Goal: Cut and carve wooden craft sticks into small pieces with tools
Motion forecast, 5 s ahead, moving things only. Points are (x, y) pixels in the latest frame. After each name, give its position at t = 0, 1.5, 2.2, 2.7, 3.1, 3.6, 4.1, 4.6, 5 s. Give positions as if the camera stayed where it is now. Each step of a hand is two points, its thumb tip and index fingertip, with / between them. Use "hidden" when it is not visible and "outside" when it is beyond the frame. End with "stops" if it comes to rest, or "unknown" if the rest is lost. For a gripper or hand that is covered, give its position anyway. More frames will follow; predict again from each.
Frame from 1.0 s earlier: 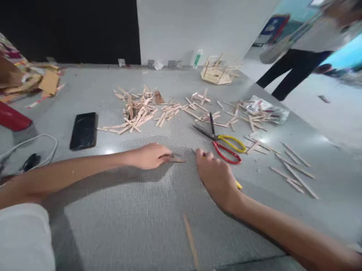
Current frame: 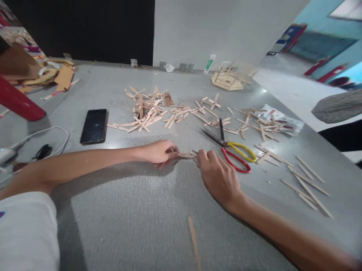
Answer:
notched wooden craft stick: (184, 156) (180, 168) (181, 168) (182, 167) (190, 154) (211, 170) (221, 187) (222, 184) (181, 161)
yellow utility knife: (210, 166) (205, 175) (219, 195) (218, 192) (218, 169) (233, 181) (246, 188) (247, 187) (210, 172)
left hand: (182, 156)/(174, 163) (175, 167)/(164, 169) (176, 168)/(165, 169) (176, 166)/(167, 169) (181, 156)/(173, 164) (188, 180)/(191, 175) (191, 193)/(191, 194) (189, 187)/(195, 182) (173, 157)/(169, 163)
right hand: (201, 156)/(202, 157) (200, 174)/(182, 164) (194, 178)/(181, 166) (193, 177)/(181, 165) (211, 166)/(204, 166) (207, 177)/(215, 183) (215, 175)/(218, 181) (207, 179)/(219, 181) (203, 166)/(201, 171)

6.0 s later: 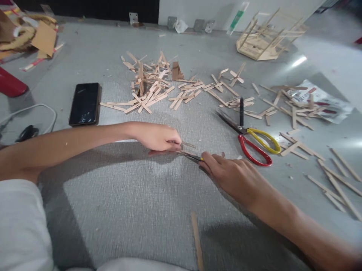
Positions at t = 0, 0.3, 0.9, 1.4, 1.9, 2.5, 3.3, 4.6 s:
left hand: (180, 152)/(167, 155) (181, 151)/(167, 153) (173, 151)/(167, 155) (173, 150)/(167, 154) (178, 153)/(167, 153) (179, 153)/(167, 153) stops
right hand: (202, 164)/(206, 166) (219, 161)/(213, 167) (223, 167)/(208, 165) (217, 162)/(210, 165) (219, 165)/(210, 168) (209, 162)/(206, 165) (212, 162)/(207, 165) (216, 170)/(206, 172)

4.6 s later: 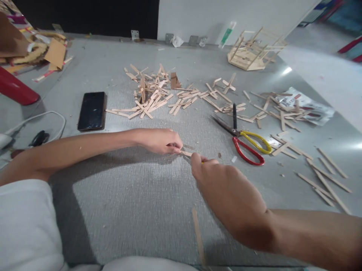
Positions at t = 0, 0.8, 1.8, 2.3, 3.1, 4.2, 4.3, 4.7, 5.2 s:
notched wooden craft stick: (186, 154) (203, 136) (248, 202) (242, 165) (193, 156) (185, 154) (185, 154) (186, 154) (192, 156)
yellow utility knife: (212, 164) (219, 163) (233, 180) (243, 192) (218, 161) (232, 164) (233, 161) (224, 158) (214, 152)
left hand: (182, 154)/(169, 152) (185, 141)/(182, 146) (191, 184)/(206, 186) (198, 168)/(209, 165) (192, 156)/(178, 158) (186, 154)/(174, 157) (186, 154)/(174, 156) (188, 154)/(174, 156) (189, 157)/(179, 157)
right hand: (214, 168)/(205, 172) (209, 160)/(210, 161) unknown

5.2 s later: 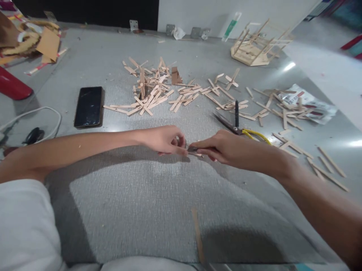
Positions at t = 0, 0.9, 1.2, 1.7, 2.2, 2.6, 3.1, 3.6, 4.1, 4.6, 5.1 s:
notched wooden craft stick: (193, 154) (187, 152) (186, 152) (186, 150) (196, 145) (222, 157) (232, 182) (199, 158) (189, 158) (191, 151) (194, 138)
yellow utility knife: (215, 151) (217, 159) (227, 162) (231, 165) (219, 157) (251, 177) (270, 190) (238, 162) (213, 165) (216, 156) (231, 159)
left hand: (190, 155)/(180, 155) (187, 151)/(175, 156) (187, 150)/(175, 155) (186, 152)/(175, 155) (190, 143)/(178, 151) (203, 174)/(199, 164) (197, 192)/(195, 190) (194, 149)/(178, 159) (189, 153)/(173, 157) (187, 146)/(175, 152) (200, 128)/(190, 132)
right hand: (198, 152)/(198, 160) (216, 156)/(193, 146) (213, 157)/(192, 147) (211, 158)/(190, 150) (207, 156)/(200, 139) (218, 167)/(253, 149) (229, 177)/(279, 175) (224, 158)/(214, 153) (199, 163)/(202, 161) (208, 157)/(204, 147) (250, 136)/(244, 136)

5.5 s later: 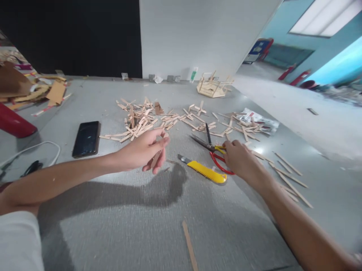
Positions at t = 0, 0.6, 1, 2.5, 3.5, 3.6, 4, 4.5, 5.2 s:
notched wooden craft stick: (165, 140) (176, 140) (177, 173) (181, 168) (163, 169) (164, 169) (164, 172) (159, 170) (155, 177)
scissors with red and yellow handles: (216, 151) (231, 150) (233, 152) (226, 140) stops
left hand: (174, 137)/(168, 146) (180, 153)/(172, 156) (176, 180)/(177, 169) (165, 188)/(171, 187) (156, 179)/(152, 185) (157, 179)/(153, 187) (156, 181)/(154, 190) (146, 184)/(150, 182) (137, 181)/(150, 172)
right hand: (227, 152)/(222, 149) (240, 149)/(233, 148) (239, 151)/(241, 148) (192, 157)/(187, 155) (200, 171)/(190, 168) (201, 172)/(191, 167) (199, 172)/(190, 167) (164, 150)/(157, 151) (131, 118)/(133, 112)

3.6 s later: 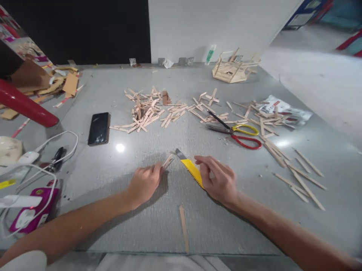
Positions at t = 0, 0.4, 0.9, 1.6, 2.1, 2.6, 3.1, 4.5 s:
notched wooden craft stick: (167, 160) (167, 163) (163, 161) (159, 166) (153, 170) (148, 174) (144, 171) (144, 171)
yellow utility knife: (192, 169) (192, 169) (192, 169) (192, 169) (190, 174) (191, 153) (193, 134) (193, 134)
dark and gold pencil: hidden hidden hidden hidden (178, 151) (188, 117) (176, 135) (211, 141)
left hand: (160, 169)/(157, 175) (159, 170)/(157, 177) (151, 172)/(154, 170) (143, 169)/(154, 162) (158, 176)/(158, 166) (141, 168)/(148, 166) (134, 168)/(140, 166) (136, 166)/(140, 165)
right hand: (201, 165)/(192, 161) (200, 165)/(191, 160) (168, 143)/(161, 143) (137, 110)/(140, 104) (178, 132)/(169, 146) (189, 109)/(179, 115) (169, 135)/(167, 136) (199, 146)/(196, 134)

